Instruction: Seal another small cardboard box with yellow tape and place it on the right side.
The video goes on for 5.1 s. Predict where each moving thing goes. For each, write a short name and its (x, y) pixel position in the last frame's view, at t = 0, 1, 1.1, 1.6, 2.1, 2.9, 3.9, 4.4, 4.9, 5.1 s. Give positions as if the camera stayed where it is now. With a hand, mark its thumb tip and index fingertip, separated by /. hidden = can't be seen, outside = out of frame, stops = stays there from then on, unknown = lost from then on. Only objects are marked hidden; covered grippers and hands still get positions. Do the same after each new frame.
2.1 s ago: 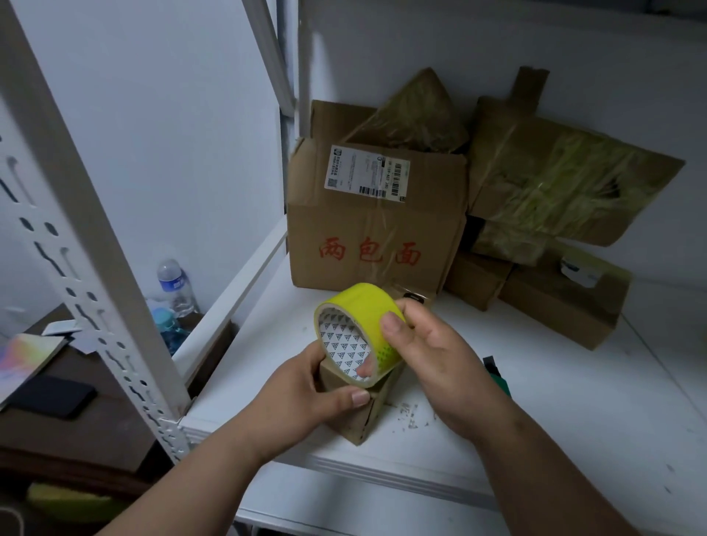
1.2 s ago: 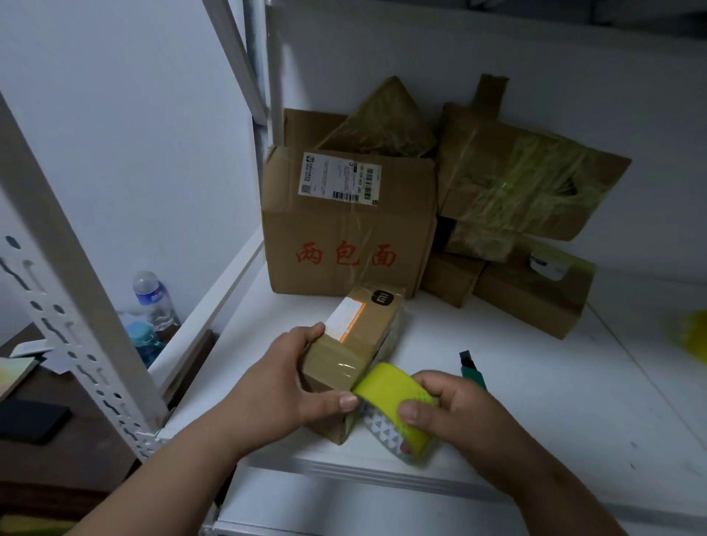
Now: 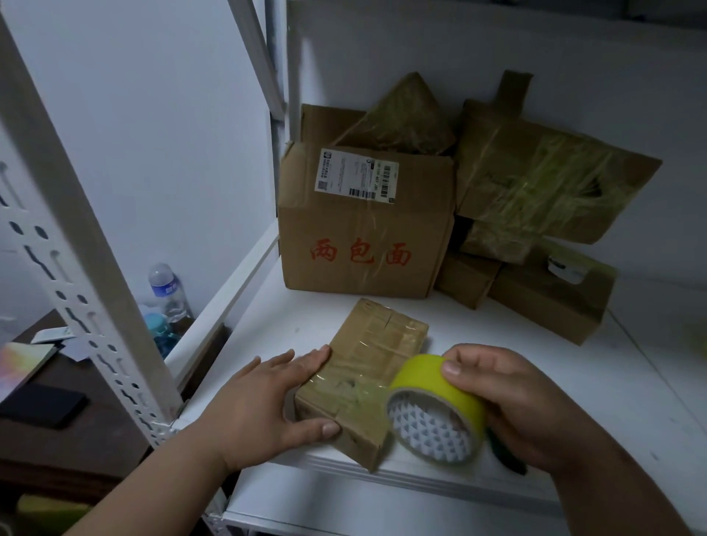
yellow tape roll: (436, 410) (430, 445) (422, 436) (403, 424) (398, 440) (379, 422) (373, 416) stops
small cardboard box: (362, 378) (372, 374) (368, 365) (393, 344) (399, 339) (404, 334) stops
green utility knife: (506, 453) (506, 453) (506, 453) (506, 453) (506, 453) (506, 453) (504, 364) (426, 372) (416, 372) (436, 378)
left hand: (334, 434)/(334, 346) (366, 439)/(356, 380) (357, 420)/(350, 369) (362, 390)/(343, 354) (354, 363)/(351, 317) (348, 359)/(343, 356) (376, 390)/(375, 389) (377, 393)/(376, 387) (385, 397)/(377, 382) (372, 398)/(369, 381)
right hand: (440, 381)/(434, 390) (422, 394)/(415, 410) (423, 394)/(412, 402) (419, 422)/(398, 416) (410, 412)/(397, 433) (369, 429)/(381, 389) (504, 384)/(501, 350) (430, 367)/(412, 354) (420, 365)/(407, 359) (444, 371)/(427, 366)

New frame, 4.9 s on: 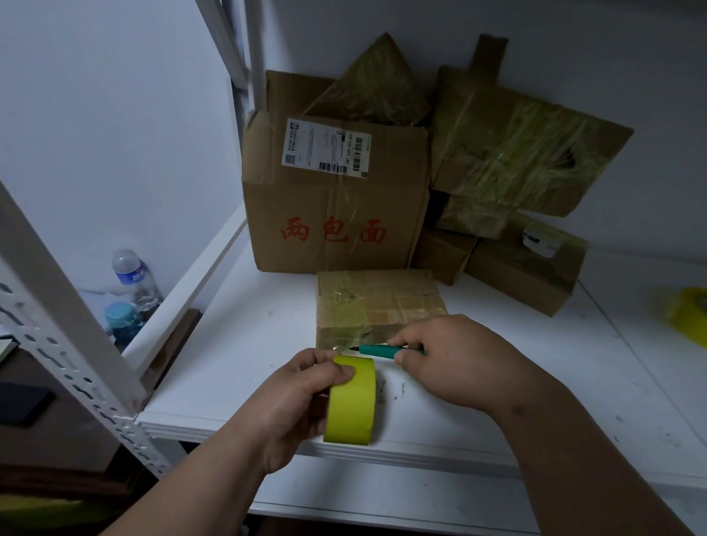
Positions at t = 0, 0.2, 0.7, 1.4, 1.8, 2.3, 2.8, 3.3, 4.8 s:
yellow tape roll: (350, 400) (348, 399) (330, 412) (305, 446) (277, 490) (255, 498) (260, 498) (262, 493) hidden
small cardboard box: (380, 311) (380, 311) (380, 311) (380, 311) (380, 311) (380, 311) (380, 311) (373, 314) (578, 361)
green utility knife: (384, 351) (405, 357) (439, 389) (476, 409) stops
left hand: (359, 378)/(351, 363) (346, 380)/(344, 362) (335, 393)/(346, 372) (315, 426)/(327, 400) (285, 419)/(281, 436) (269, 430)/(248, 447) (269, 424)/(250, 412) (305, 345)/(301, 317) (576, 354)/(605, 290)
right hand: (394, 344)/(382, 338) (418, 349)/(402, 344) (451, 392)/(440, 367) (329, 388)/(335, 398) (299, 412)/(296, 423) (276, 413)/(277, 422) (274, 414)/(286, 392) (382, 327)/(388, 293) outside/(694, 374)

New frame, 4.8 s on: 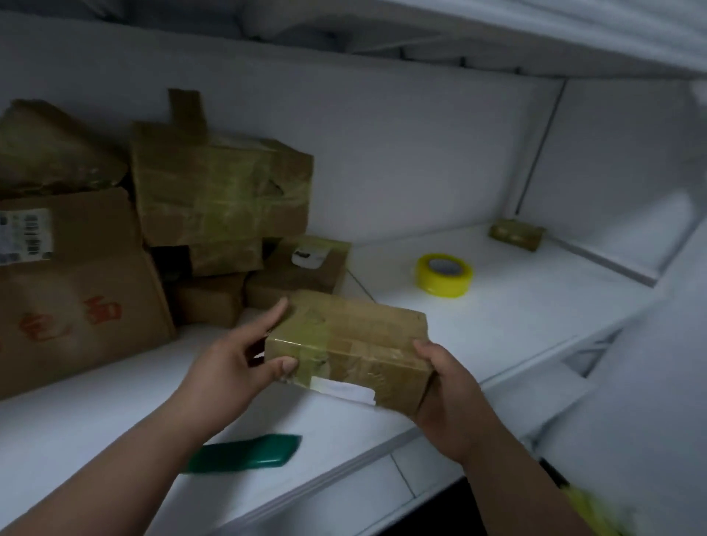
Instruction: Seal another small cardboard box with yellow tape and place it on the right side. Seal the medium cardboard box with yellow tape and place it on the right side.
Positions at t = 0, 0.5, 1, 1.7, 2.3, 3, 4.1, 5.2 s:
small cardboard box: (349, 351) (536, 318) (542, 296) (503, 246) (494, 243) (494, 243) hidden hidden
medium cardboard box: (53, 152) (53, 152) (53, 152) (53, 152) (53, 152) (53, 152) (53, 152) outside
left hand: (291, 364)/(287, 302) (526, 326)/(512, 307) (572, 298)/(554, 271) (552, 247)/(536, 232) (523, 249)/(499, 233) (318, 317)/(309, 308) outside outside
right hand: (413, 342)/(389, 335) (597, 308)/(612, 316) (579, 302)/(591, 298) (546, 245)/(537, 244) (522, 261)/(511, 258) (353, 322)/(345, 316) (49, 277)/(38, 278) (17, 197)/(34, 134)

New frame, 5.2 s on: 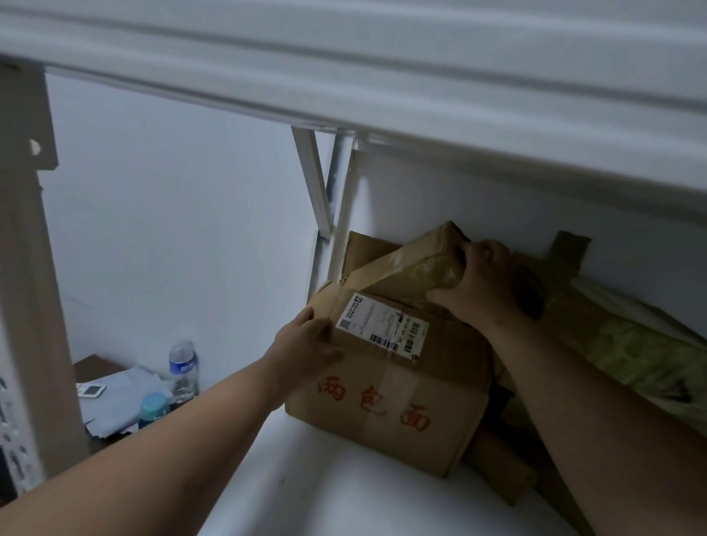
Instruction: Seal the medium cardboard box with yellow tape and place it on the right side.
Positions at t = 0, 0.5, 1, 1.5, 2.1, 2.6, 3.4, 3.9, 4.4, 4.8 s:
medium cardboard box: (412, 267) (415, 261) (377, 271) (335, 440) outside outside outside stops
left hand: (341, 346)/(338, 325) (333, 367)/(330, 315) (267, 262)/(297, 273) (209, 324)/(262, 370) (174, 523)/(196, 512) (225, 535)/(241, 459) outside outside/(317, 529) outside/(267, 518) outside
right hand: (426, 296)/(458, 251) (427, 264)/(462, 199) (406, 329)/(505, 240) outside/(486, 462) outside outside outside outside outside outside

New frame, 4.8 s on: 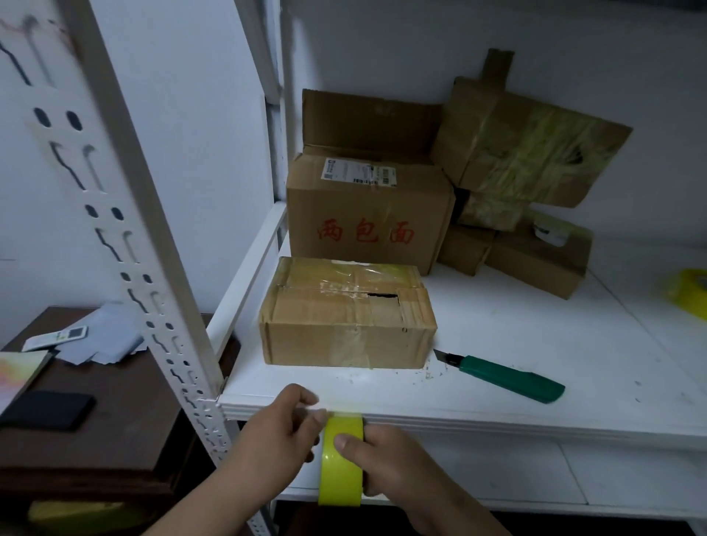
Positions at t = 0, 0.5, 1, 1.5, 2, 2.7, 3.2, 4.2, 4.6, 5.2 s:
yellow tape roll: (341, 461) (360, 465) (365, 454) (384, 400) (405, 399) (389, 394) (388, 378) (389, 388) (392, 395) (392, 395)
left hand: (325, 410)/(319, 408) (343, 409)/(350, 425) (362, 406)/(351, 405) (375, 330)/(366, 338) (393, 249)/(383, 259) (386, 226)/(381, 232) (379, 249)/(373, 254) (384, 262)/(375, 253) (382, 315)/(382, 278) (373, 318)/(381, 290)
right hand: (333, 433)/(328, 454) (341, 401)/(327, 423) (368, 430)/(357, 434) (383, 429)/(357, 407) (409, 403)/(381, 393) (378, 407)/(365, 385) (383, 367)/(368, 354) (378, 367)/(370, 363) (378, 346)/(394, 303) (383, 333)/(368, 299)

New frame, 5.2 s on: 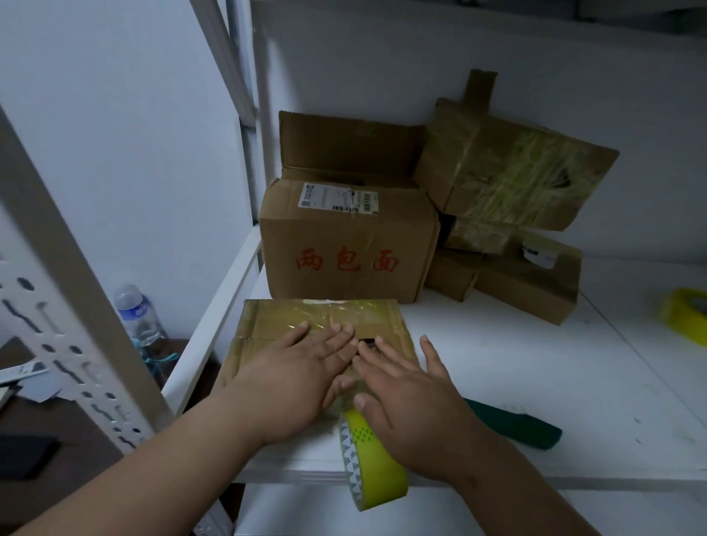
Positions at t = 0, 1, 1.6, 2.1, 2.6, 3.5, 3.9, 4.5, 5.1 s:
yellow tape roll: (372, 461) (374, 415) (350, 305) (374, 444) (378, 425) (398, 450) (379, 510) (366, 510) (366, 510)
medium cardboard box: (320, 351) (322, 363) (309, 371) (315, 356) (315, 373) (316, 372) (315, 375) (315, 369) (315, 369)
left hand: (349, 374)/(362, 330) (326, 345)/(331, 319) (324, 397)/(321, 285) (325, 364)/(333, 273) (319, 344)/(339, 302) (326, 401)/(332, 303) (327, 401)/(347, 325) (348, 399)/(371, 349) (336, 392)/(349, 341)
right hand: (361, 390)/(347, 341) (349, 494)/(365, 419) (357, 308)/(346, 319) (367, 456)/(355, 437) (381, 496)/(360, 446) (393, 422)/(391, 435) (373, 486)/(376, 486) (381, 426)/(391, 402) (385, 389)/(366, 347)

